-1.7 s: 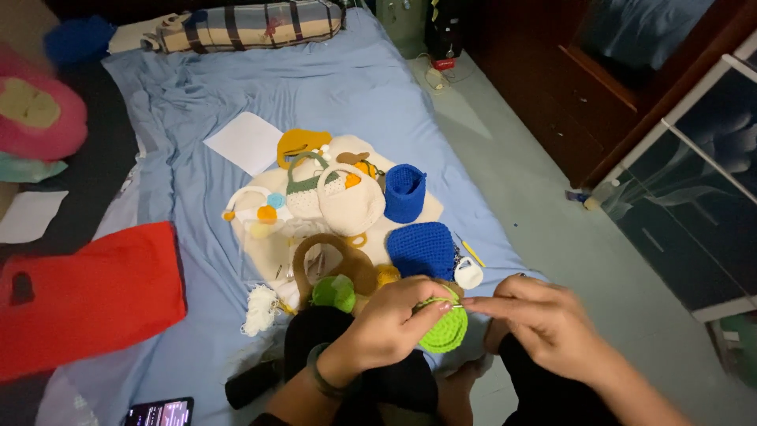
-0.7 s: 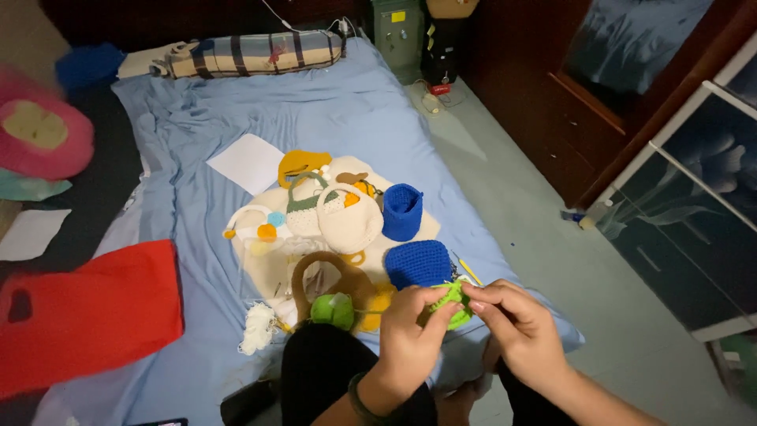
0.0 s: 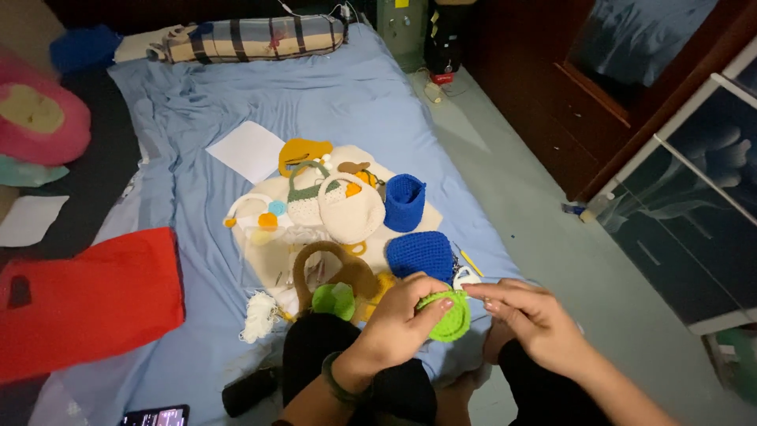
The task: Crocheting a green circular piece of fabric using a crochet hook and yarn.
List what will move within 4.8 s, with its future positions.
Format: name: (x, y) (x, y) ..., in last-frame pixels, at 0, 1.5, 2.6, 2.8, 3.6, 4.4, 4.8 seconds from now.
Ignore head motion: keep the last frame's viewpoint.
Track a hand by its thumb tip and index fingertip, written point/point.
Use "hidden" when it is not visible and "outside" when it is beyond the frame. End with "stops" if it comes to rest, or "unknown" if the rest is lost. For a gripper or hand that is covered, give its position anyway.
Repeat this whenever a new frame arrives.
small green crocheted circle: (447, 316) (437, 311) (442, 324) (440, 327) (456, 293) (441, 305) (442, 300)
yellow-handled crochet hook: (483, 298) (481, 295) (478, 305) (471, 308) hidden (483, 299) (476, 297)
left hand: (446, 307)/(449, 300) (449, 309)/(454, 250) (450, 321)/(444, 307) (439, 313)/(441, 311) (460, 296)/(455, 283) (453, 307)/(456, 271) (454, 307)/(462, 271)
right hand: (492, 307)/(467, 291) (494, 307)/(486, 298) (488, 313)/(464, 302) (501, 323)/(466, 311) (482, 293)/(474, 283) (493, 309)/(468, 291) (482, 307)/(457, 291)

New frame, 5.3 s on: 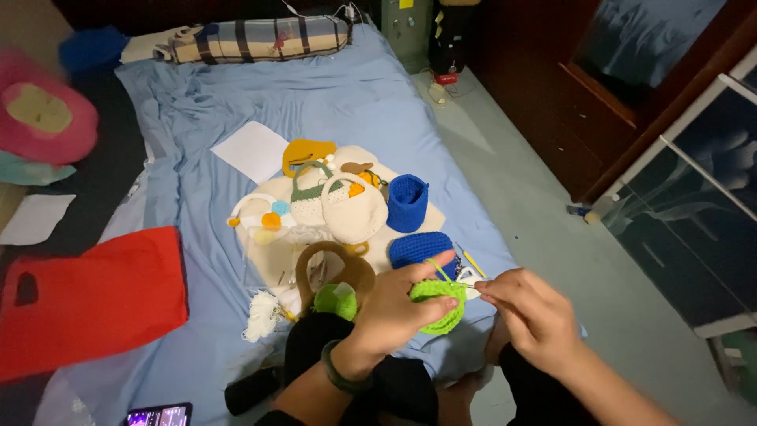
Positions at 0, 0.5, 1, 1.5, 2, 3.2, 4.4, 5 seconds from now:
small green crocheted circle: (439, 306) (428, 321) (444, 315) (444, 321) (445, 319) (451, 308) (466, 290) (437, 320)
yellow-handled crochet hook: (481, 288) (485, 316) (483, 305) (481, 304) (502, 305) (496, 292) (483, 296) (503, 307)
left hand: (450, 308)/(451, 256) (433, 329)/(465, 298) (451, 316)/(464, 274) (445, 305)/(460, 280) (443, 297)/(453, 295) (438, 298)/(448, 263) (470, 297)/(476, 265) (442, 326)/(461, 284)
right hand: (495, 302)/(481, 290) (505, 325)/(487, 317) (490, 308)/(469, 295) (491, 313)/(467, 303) (513, 324)/(463, 303) (501, 294)/(469, 277) (492, 299)/(474, 283) (506, 317)/(489, 305)

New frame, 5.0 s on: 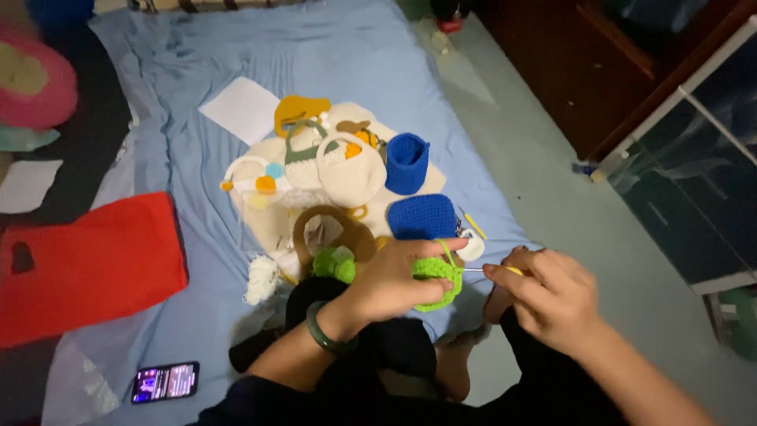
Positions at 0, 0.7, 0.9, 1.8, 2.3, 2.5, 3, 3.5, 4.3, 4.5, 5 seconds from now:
small green crocheted circle: (436, 284) (451, 288) (450, 289) (458, 248) (464, 281) (451, 281) (455, 280) (462, 272) (450, 287) (449, 289) (453, 282)
yellow-handled crochet hook: (506, 271) (484, 274) (483, 272) (502, 265) (513, 261) (513, 271) (494, 269) (502, 257) (487, 279) (488, 276) (515, 277)
left hand: (441, 290)/(462, 247) (461, 287)/(465, 253) (453, 272)/(464, 271) (462, 258)/(455, 227) (451, 274)/(442, 273) (447, 266)/(438, 276) (462, 282)/(470, 229) (468, 276)/(466, 232) (455, 290)/(472, 249) (456, 283)/(470, 253) (453, 270)/(473, 251)
right hand: (508, 282)/(492, 270) (493, 278)/(474, 262) (495, 278)/(474, 267) (497, 272)/(472, 246) (516, 265)/(486, 248) (528, 285)/(483, 265) (504, 280)/(477, 253) (505, 266)/(499, 252) (498, 284)/(476, 267) (501, 282)/(477, 271) (517, 291)/(477, 269)

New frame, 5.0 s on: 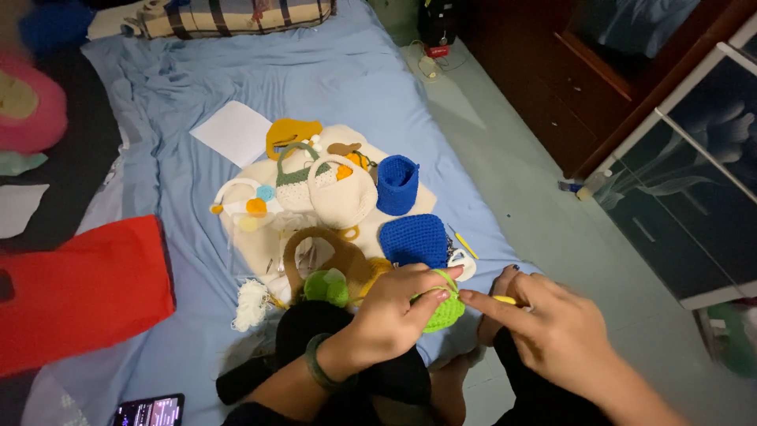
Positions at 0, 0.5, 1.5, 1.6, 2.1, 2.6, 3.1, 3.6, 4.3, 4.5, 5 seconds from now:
small green crocheted circle: (442, 308) (454, 279) (442, 305) (439, 304) (445, 312) (452, 299) (427, 319) (447, 303) (452, 286) (455, 275) (445, 280)
yellow-handled crochet hook: (503, 301) (501, 288) (478, 295) (477, 294) (480, 287) (482, 280) (495, 306) (485, 294) (486, 278) (485, 266) (472, 272)
left hand: (442, 295)/(461, 276) (457, 290)/(460, 257) (439, 302)/(453, 269) (447, 306)/(455, 269) (453, 309)/(461, 282) (462, 299)/(456, 254) (426, 329)/(462, 291) (453, 311)/(459, 270) (431, 275)/(450, 261) (432, 273)/(440, 268) (426, 254)/(432, 264)
right hand: (506, 315)/(466, 294) (497, 312)/(472, 271) (507, 317)/(468, 292) (498, 312)/(466, 291) (493, 310)/(463, 285) (490, 291)/(483, 265) (516, 317)/(489, 307) (469, 319)/(469, 311) (474, 307)/(468, 295) (470, 293)/(469, 284) (449, 308)/(452, 292)

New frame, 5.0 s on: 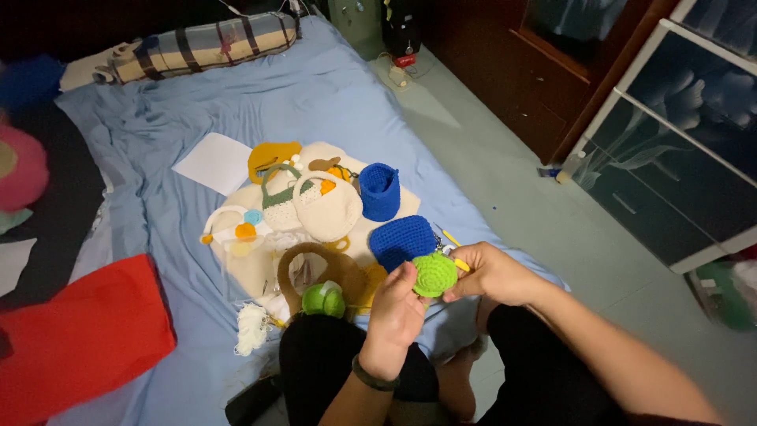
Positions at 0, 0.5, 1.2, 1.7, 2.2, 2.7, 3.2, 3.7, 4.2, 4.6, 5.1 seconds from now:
small green crocheted circle: (434, 275) (420, 259) (417, 261) (513, 204) (524, 223) (519, 219) (490, 241) (433, 268) (441, 272) (460, 228) (477, 209)
yellow-handled crochet hook: (459, 263) (449, 249) (446, 250) (544, 208) (553, 225) (549, 222) (519, 235) (459, 252) (462, 257) (486, 221) (507, 211)
larger green crocheted piece: (323, 299) (323, 299) (323, 299) (323, 299) (323, 299) (324, 293) (320, 263) (426, 232) (435, 241) (450, 198) (476, 179)
small white paper piece: hidden hidden hidden (331, 289) (331, 289) (331, 289) (309, 260) (404, 238) (404, 249) (319, 264) hidden
left hand: (412, 252)/(420, 261) (417, 276)/(409, 269) (366, 286)/(365, 278) (317, 316)/(315, 322) (311, 295)/(307, 274) (307, 294)/(297, 281) (325, 277)/(301, 257) (407, 254)/(388, 251) (399, 243)/(395, 247) (347, 283)/(322, 254) (357, 267)/(347, 250)
right hand: (442, 301)/(443, 284) (436, 273)/(440, 265) (433, 267)/(437, 261) (530, 214)/(526, 214) (540, 230)/(535, 236) (537, 225)/(536, 235) (507, 245)/(502, 246) (446, 265)/(451, 269) (447, 270)/(463, 274) (474, 229)/(475, 237) (492, 215)/(491, 217)

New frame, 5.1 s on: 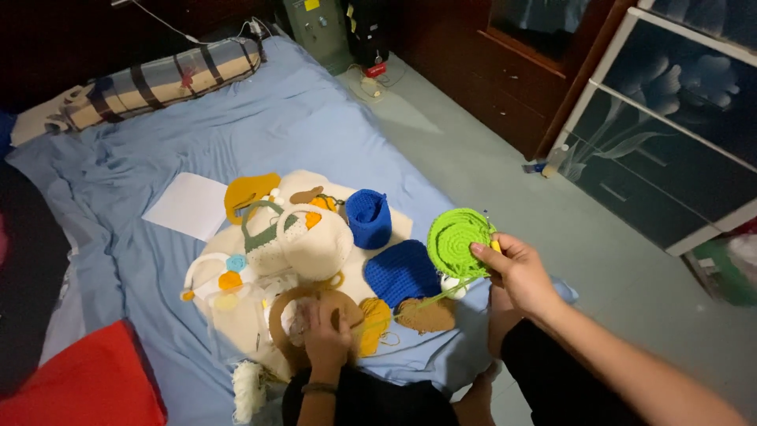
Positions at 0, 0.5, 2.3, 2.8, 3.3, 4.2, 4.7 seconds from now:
small green crocheted circle: (461, 246) (470, 251) (440, 258) (425, 338) (432, 345) (422, 343) (439, 363)
yellow-handled crochet hook: (494, 245) (505, 251) (478, 251) (445, 312) (451, 323) (439, 316) (461, 332)
larger green crocheted piece: (454, 230) (473, 239) (426, 258) (397, 332) (372, 355) (310, 331) (303, 342)
right hand: (479, 251)/(477, 253) (487, 257)/(487, 259) (460, 260)/(460, 262) (435, 326)/(437, 324) (439, 336)/(445, 341) (430, 337)/(425, 328) (455, 354)/(438, 325)

